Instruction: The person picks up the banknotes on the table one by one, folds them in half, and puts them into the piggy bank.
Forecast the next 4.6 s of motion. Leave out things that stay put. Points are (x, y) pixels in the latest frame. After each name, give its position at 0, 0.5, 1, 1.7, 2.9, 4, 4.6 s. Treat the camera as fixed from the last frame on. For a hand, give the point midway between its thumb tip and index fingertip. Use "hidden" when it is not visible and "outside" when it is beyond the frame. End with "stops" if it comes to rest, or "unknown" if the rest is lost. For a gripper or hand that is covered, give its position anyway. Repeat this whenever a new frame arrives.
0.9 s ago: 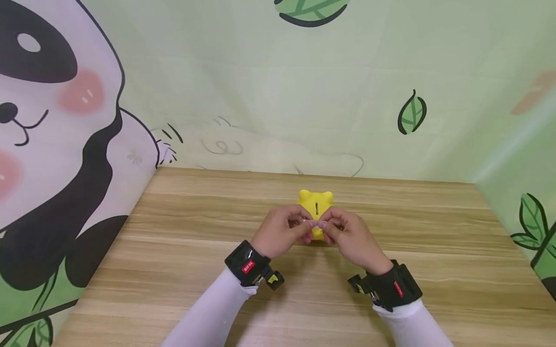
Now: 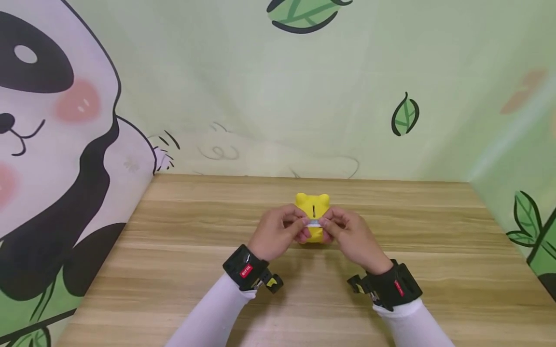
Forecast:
folded blue-purple banknote: (314, 223) (315, 217) (326, 204) (321, 210) (314, 212) hidden hidden
left hand: (303, 218) (303, 209) (304, 214) (311, 223) (309, 223) (309, 225) (307, 230)
right hand: (314, 221) (317, 210) (328, 201) (320, 210) (307, 216) (308, 206) (310, 210)

